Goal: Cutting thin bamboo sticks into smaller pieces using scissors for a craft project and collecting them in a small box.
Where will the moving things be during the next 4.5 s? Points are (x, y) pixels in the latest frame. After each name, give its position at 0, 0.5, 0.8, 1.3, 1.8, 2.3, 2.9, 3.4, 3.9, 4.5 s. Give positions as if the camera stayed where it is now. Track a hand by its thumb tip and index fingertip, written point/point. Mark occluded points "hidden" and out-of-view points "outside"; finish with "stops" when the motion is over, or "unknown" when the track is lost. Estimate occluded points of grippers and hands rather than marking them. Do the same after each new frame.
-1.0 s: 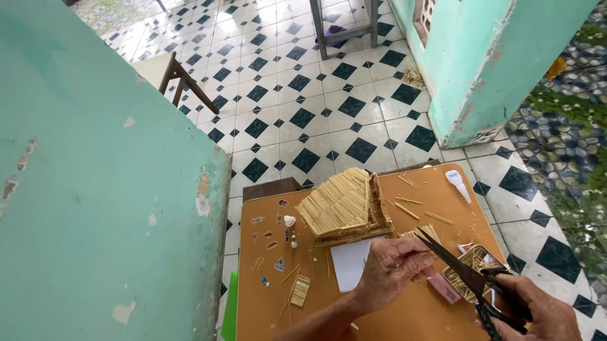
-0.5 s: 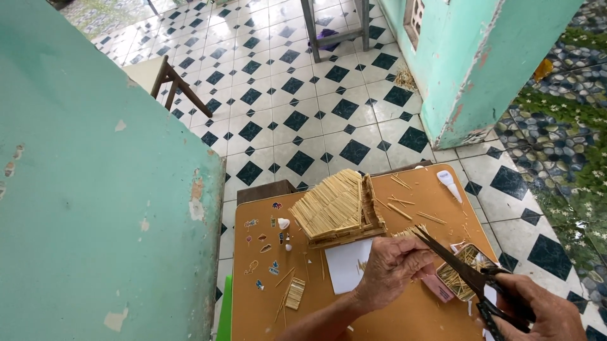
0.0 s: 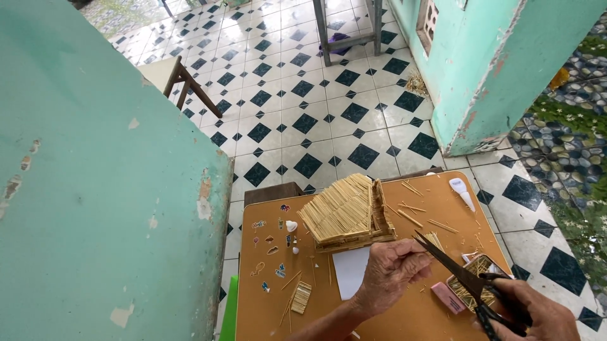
black scissors: (471, 282) (460, 277) (457, 276) (453, 271) (452, 268) (446, 271) (443, 271) (444, 272) (449, 271) (450, 270)
thin bamboo stick: (426, 252) (416, 247) (415, 249) (409, 248) stops
left hand: (431, 258)/(434, 260) (419, 250)/(426, 246) (417, 254)/(420, 249) (415, 253)/(418, 251) (413, 251)/(416, 252) (408, 248)/(412, 247) (410, 249)/(414, 252) (412, 252)/(414, 251) (412, 253)/(414, 255) (407, 251)/(411, 249)
right hand: (486, 321)/(489, 283) (464, 310)/(475, 275) (460, 303)/(470, 276) (441, 297)/(464, 269) (455, 298)/(466, 260) (434, 291)/(458, 265) stops

